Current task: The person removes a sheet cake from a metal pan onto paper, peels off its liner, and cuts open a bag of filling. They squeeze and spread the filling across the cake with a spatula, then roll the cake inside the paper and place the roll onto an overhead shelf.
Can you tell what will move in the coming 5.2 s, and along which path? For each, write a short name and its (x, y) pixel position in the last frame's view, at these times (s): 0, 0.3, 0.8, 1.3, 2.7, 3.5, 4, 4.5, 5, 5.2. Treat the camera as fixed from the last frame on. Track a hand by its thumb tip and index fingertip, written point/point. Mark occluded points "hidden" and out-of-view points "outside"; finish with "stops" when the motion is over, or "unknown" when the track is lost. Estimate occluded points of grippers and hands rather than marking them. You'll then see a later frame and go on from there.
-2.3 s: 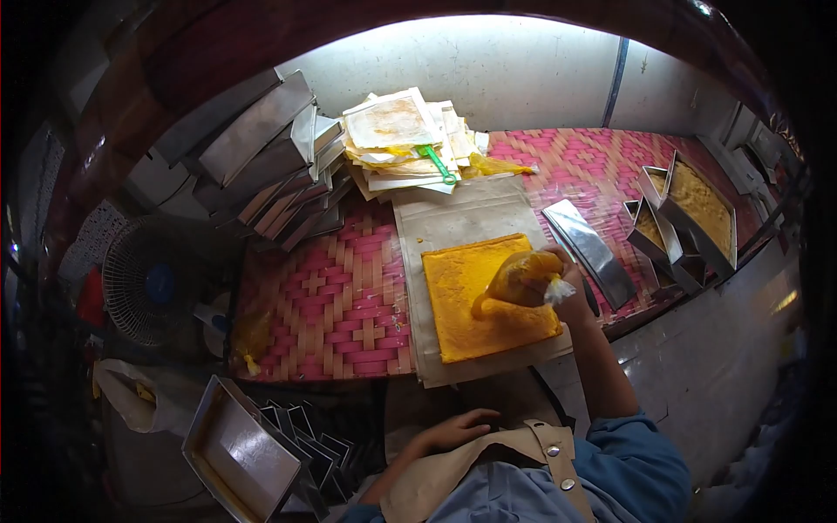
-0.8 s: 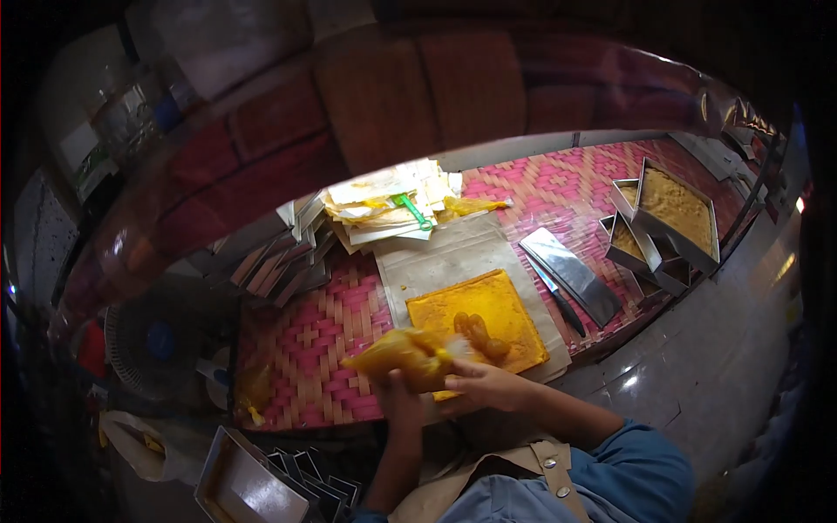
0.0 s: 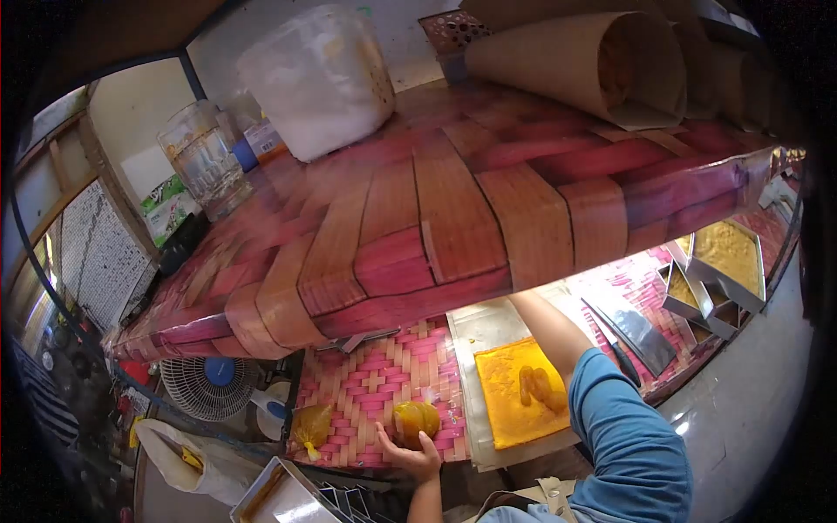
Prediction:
green spatula: (511, 279) (523, 283) (566, 410) (532, 411) (578, 405) (563, 420) (569, 388) (596, 332) (572, 346) (538, 383)
left hand: (423, 434)/(378, 430) (424, 440)/(385, 433) (508, 453)/(474, 418) (508, 450)/(466, 416) (508, 448)/(468, 414) (505, 450)/(477, 418) stops
right hand: (485, 270)/(489, 261) (531, 291)/(532, 294) (592, 429)/(583, 418) (566, 428)/(556, 417) (601, 432)/(597, 419) (597, 429)/(582, 423) (603, 399)/(587, 389) (609, 350)/(601, 340) (595, 360)/(587, 354) (563, 395)/(555, 389)

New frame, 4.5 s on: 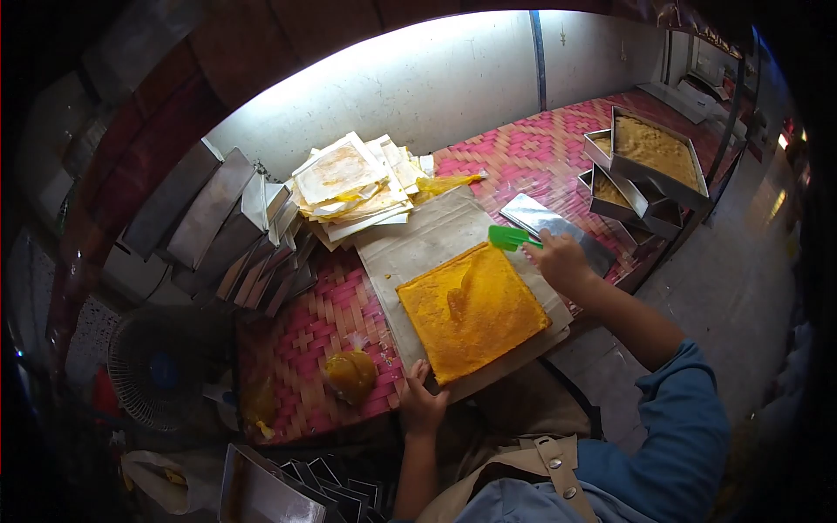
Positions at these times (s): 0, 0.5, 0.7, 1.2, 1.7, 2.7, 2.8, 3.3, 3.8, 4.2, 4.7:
green spatula: (515, 239) (492, 258) (461, 306) (446, 327) (438, 312) (469, 259) (447, 281) (504, 242) (465, 293) (445, 284) (471, 369)
left hand: (449, 382)/(418, 363) (451, 383)/(418, 364) (451, 381)/(415, 361) (453, 380)/(415, 366) (447, 385)/(425, 369) (448, 384)/(433, 373) (449, 383)/(432, 373) (447, 384)/(433, 374) (447, 384)/(432, 371) (445, 383)/(431, 372) (453, 379)/(421, 373)
right hand: (538, 259)/(526, 250) (523, 271)/(513, 266) (496, 314)/(487, 309) (483, 327)/(471, 323) (472, 314)/(459, 315) (489, 282)/(474, 271) (475, 299)/(459, 288) (523, 261)/(518, 254) (490, 311)/(484, 304) (482, 291)/(468, 286) (521, 350)/(498, 350)

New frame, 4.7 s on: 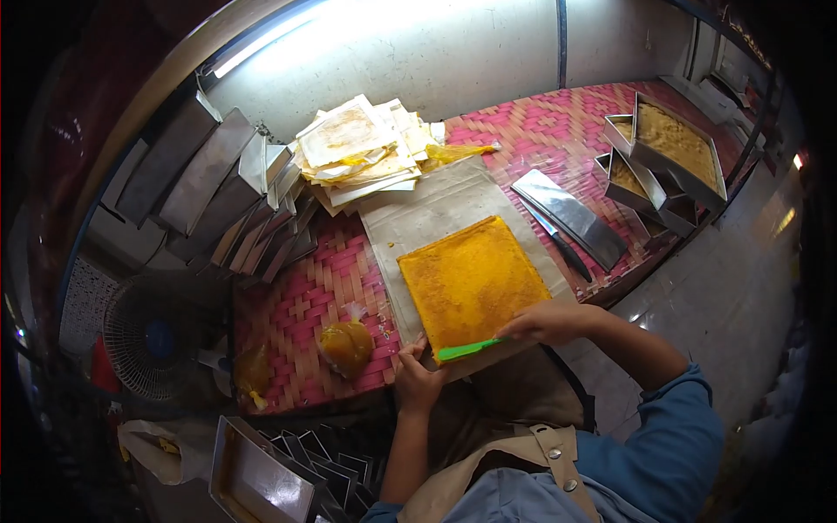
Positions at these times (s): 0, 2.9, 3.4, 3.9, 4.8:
green spatula: (471, 348) (411, 165) stops
left hand: (451, 358)/(419, 350) outside (452, 423)/(443, 411) (442, 374)/(434, 368) (438, 365)/(432, 363)
right hand: (524, 334)/(500, 333) (563, 302)/(566, 294) (551, 331)/(562, 307) (561, 312)/(564, 306) (560, 315)/(564, 305)

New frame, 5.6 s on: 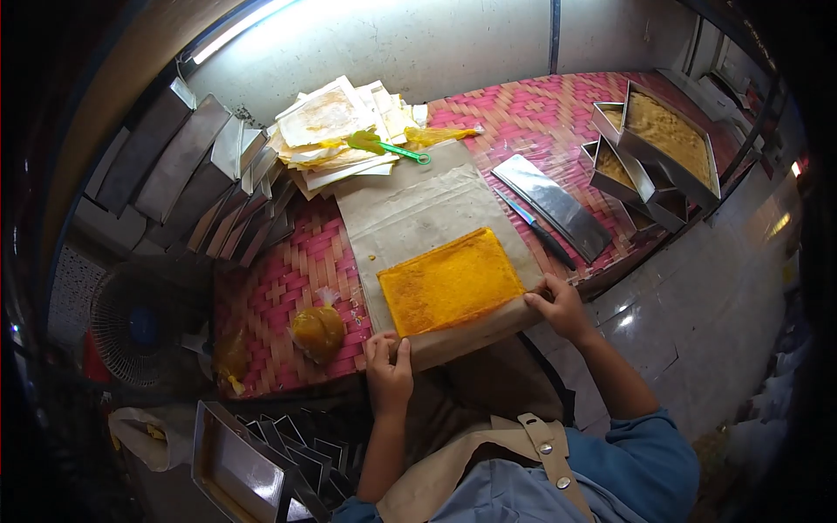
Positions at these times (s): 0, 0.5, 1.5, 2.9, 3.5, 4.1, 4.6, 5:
yellow sheet cake: (450, 282) (441, 266) hidden hidden hidden (446, 273) stops
brown wrapping paper sheet: (435, 248) (435, 247) (425, 229) (447, 258) (447, 267) (428, 250) (417, 220) (431, 221)
flat rectangular metal plate: (553, 207) (553, 207) (553, 207) (543, 194) (576, 139) (455, 328) (456, 306) (492, 331)
left hand: (404, 343)/(396, 348) (392, 312)/(386, 316) (371, 229)/(362, 230) (478, 313)/(497, 249) (399, 345)/(409, 337) (471, 360)/(479, 337) (483, 318)/(480, 306) (401, 188)/(379, 164)
right hand: (529, 299)/(539, 298) (509, 263)/(517, 260) (459, 190)/(465, 177) (565, 239)/(565, 194) (602, 183)/(604, 177) (489, 331)/(491, 326) (481, 298)/(482, 295) (532, 325)/(533, 320)

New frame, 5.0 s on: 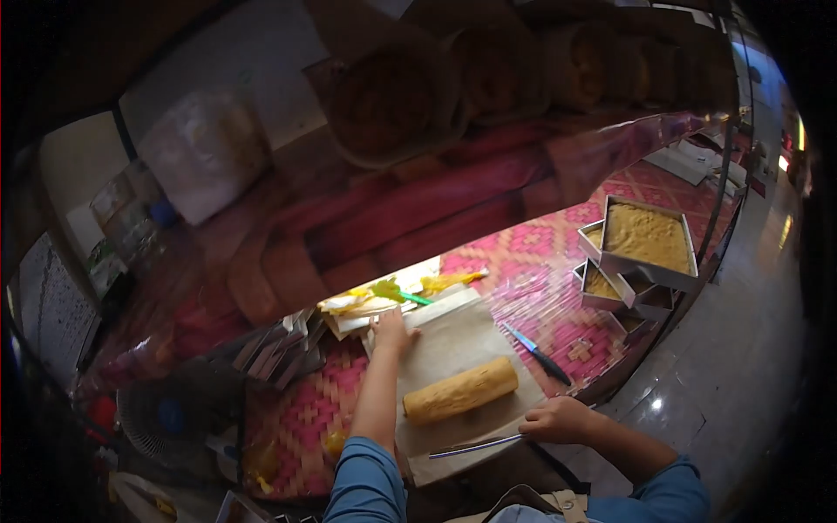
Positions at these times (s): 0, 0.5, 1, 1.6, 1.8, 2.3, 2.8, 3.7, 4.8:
brown wrapping paper sheet: (446, 357) (457, 368) (445, 368) (441, 364) (438, 363) (439, 356) (446, 357) (469, 444) (289, 262)
flat rectangular metal plate: (497, 442) (535, 325) (460, 416) (463, 420) (458, 412) (477, 407) (479, 454) (557, 336) (557, 336)
left hand: (419, 331)/(399, 310) (446, 427)/(451, 420) (451, 451)/(453, 438) (488, 445)/(487, 426) (487, 445)/(490, 423) (472, 399)/(456, 375) (472, 408)/(456, 374) (461, 465)/(463, 450) (459, 477)/(428, 473)
right hand: (531, 433)/(532, 430) (567, 336)/(566, 328) (471, 416)/(469, 412) (466, 421)/(465, 418) (459, 411)/(459, 408) (464, 414)/(459, 409) (499, 433)/(494, 428) (445, 468)/(442, 448) (219, 285)/(238, 232)

